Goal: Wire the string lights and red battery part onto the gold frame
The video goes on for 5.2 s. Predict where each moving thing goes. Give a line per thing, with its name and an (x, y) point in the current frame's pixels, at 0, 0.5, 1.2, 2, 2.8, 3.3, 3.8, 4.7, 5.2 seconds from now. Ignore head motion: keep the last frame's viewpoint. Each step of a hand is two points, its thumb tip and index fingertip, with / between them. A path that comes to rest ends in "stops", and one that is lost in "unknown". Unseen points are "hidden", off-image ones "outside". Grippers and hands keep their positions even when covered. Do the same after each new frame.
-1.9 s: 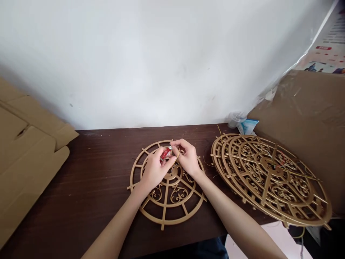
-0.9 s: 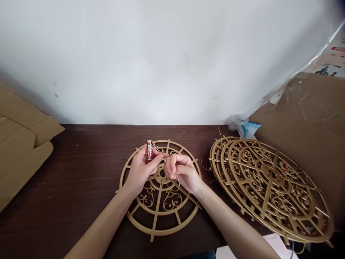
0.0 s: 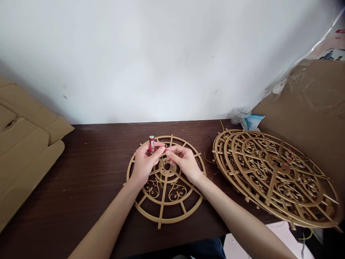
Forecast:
red batteries: (151, 145) (154, 147) (142, 143) (156, 146) (155, 148) (160, 151) (166, 149) stops
yellow string light wires: (164, 158) (166, 164) (167, 163) (170, 155) (172, 155) (176, 155) stops
left hand: (166, 148)/(164, 147) (167, 149)/(166, 148) (156, 144)/(148, 128) (169, 150)/(167, 150) (170, 151)/(166, 150) (171, 153)/(171, 149) (171, 151)/(171, 142) stops
right hand: (165, 152)/(165, 153) (165, 154)/(165, 153) (165, 155)/(167, 156) (166, 155)/(167, 154) (171, 149)/(171, 149) (174, 146)/(175, 148) (173, 147)/(171, 147) stops

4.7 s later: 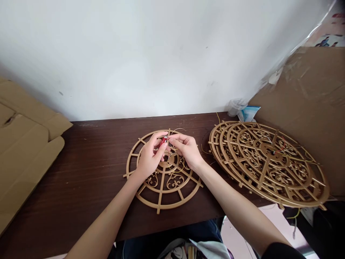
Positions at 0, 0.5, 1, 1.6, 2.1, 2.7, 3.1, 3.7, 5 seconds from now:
red batteries: (164, 142) (164, 141) (164, 143) (165, 144) (165, 146) (163, 155) (159, 154) (150, 149) (154, 152)
yellow string light wires: (172, 147) (172, 148) (173, 148) (173, 147) (173, 148) (171, 145) (170, 144) (156, 156) (161, 154)
left hand: (168, 143)/(168, 134) (168, 144)/(167, 136) (168, 144)/(168, 136) (170, 146)/(169, 139) (170, 146)/(169, 139) (170, 144)/(165, 140) (164, 139)/(160, 137) (153, 134)/(147, 136) (154, 137)/(147, 136)
right hand: (169, 139)/(167, 139) (168, 139)/(167, 140) (168, 139)/(167, 140) (170, 138)/(168, 140) (170, 137)/(169, 141) (172, 136)/(169, 134) (177, 131)/(170, 138) (156, 163)/(163, 172) (159, 163)/(166, 171)

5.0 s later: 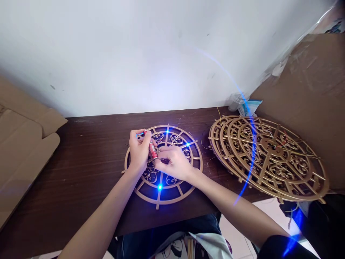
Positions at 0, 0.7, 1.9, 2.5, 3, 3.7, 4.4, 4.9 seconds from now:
red batteries: (152, 149) (152, 149) (148, 143) (160, 147) (160, 146) (149, 145) (144, 139) (143, 139)
yellow string light wires: (159, 150) (159, 150) (180, 138) (178, 137) (181, 130) (167, 127) (149, 123) (149, 122)
left hand: (152, 133)/(145, 133) (152, 133)/(145, 132) (152, 130)/(148, 125) (173, 153)/(174, 142) (172, 148)/(171, 148) (158, 134)/(157, 132) (152, 134)/(151, 130) (152, 134)/(151, 130)
right hand: (157, 160)/(165, 167) (158, 160)/(165, 167) (184, 124)/(178, 129) (192, 117)/(190, 121) (194, 122)/(191, 117) (178, 132)/(182, 120) (173, 149)/(165, 155) (170, 151)/(171, 153)

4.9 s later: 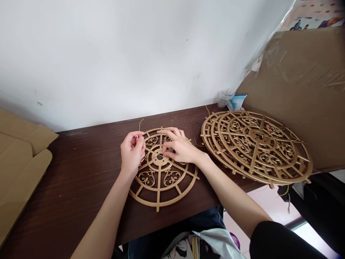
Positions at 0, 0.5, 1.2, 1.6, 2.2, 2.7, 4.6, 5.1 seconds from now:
red batteries: (137, 145) (132, 142) (148, 142) (147, 141) (146, 138) (144, 148) stops
yellow string light wires: (141, 127) (134, 126) (143, 130) stops
short thin lead wires: (161, 153) (160, 152) (159, 150) (159, 149) (160, 146) stops
left hand: (145, 139)/(144, 135) (142, 139)/(136, 128) (156, 148)/(162, 144) (156, 147)/(161, 141) (159, 145)/(160, 142) (158, 144)/(158, 143) stops
right hand: (165, 153)/(167, 154) (160, 152)/(169, 155) (158, 150)/(158, 153) (159, 151)/(159, 147) (160, 148)/(160, 142) (159, 148)/(159, 141) (157, 148)/(160, 146) (158, 145)/(161, 144)

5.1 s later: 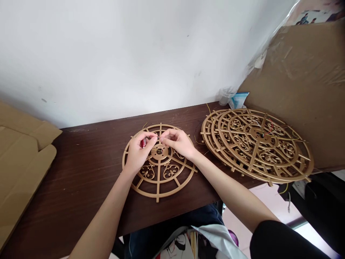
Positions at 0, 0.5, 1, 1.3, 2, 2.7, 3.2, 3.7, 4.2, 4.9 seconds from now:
red batteries: (143, 143) (145, 144) (145, 144) (145, 145) (151, 142) (156, 140) (157, 141) (157, 141) (157, 142) (149, 155)
left hand: (157, 138)/(158, 138) (157, 140)/(159, 140) (158, 141)/(160, 140) (158, 141)/(159, 142) (158, 140)/(164, 137) (159, 142)/(162, 137) (160, 142)/(159, 139) (160, 141)/(159, 140) (160, 141)/(158, 140) (153, 138)/(151, 141)
right hand: (158, 141)/(161, 141) (158, 142)/(161, 139) (160, 140)/(162, 139) (160, 137)/(162, 138) (162, 135)/(164, 136) (158, 139)/(162, 140) (158, 141)/(161, 140) (159, 140)/(162, 141) (159, 139)/(162, 141) (159, 150)/(160, 145)

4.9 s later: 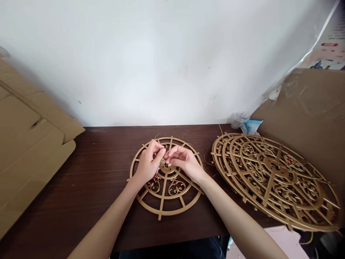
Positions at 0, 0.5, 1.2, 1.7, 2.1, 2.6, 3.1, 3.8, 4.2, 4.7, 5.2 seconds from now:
short thin lead wires: (166, 158) (166, 159) (160, 168) (157, 179) (156, 178) (156, 176) (158, 177) (161, 174) (161, 172) (161, 174) (162, 171)
left hand: (165, 150)/(162, 152) (167, 150)/(163, 154) (163, 145)/(159, 150) (162, 144)/(158, 150) (162, 144)/(158, 150) (162, 145)/(157, 150) (162, 144)/(158, 150) (162, 145)/(157, 149) (160, 144)/(155, 148) stops
right hand: (169, 163)/(171, 158) (167, 160)/(163, 161) (160, 172)/(159, 171) (156, 183)/(157, 183) (159, 183)/(155, 180) (162, 177)/(157, 179) (163, 178)/(157, 179) (167, 177)/(159, 176) (165, 175)/(159, 173) (164, 174)/(165, 176) (166, 174)/(161, 172)

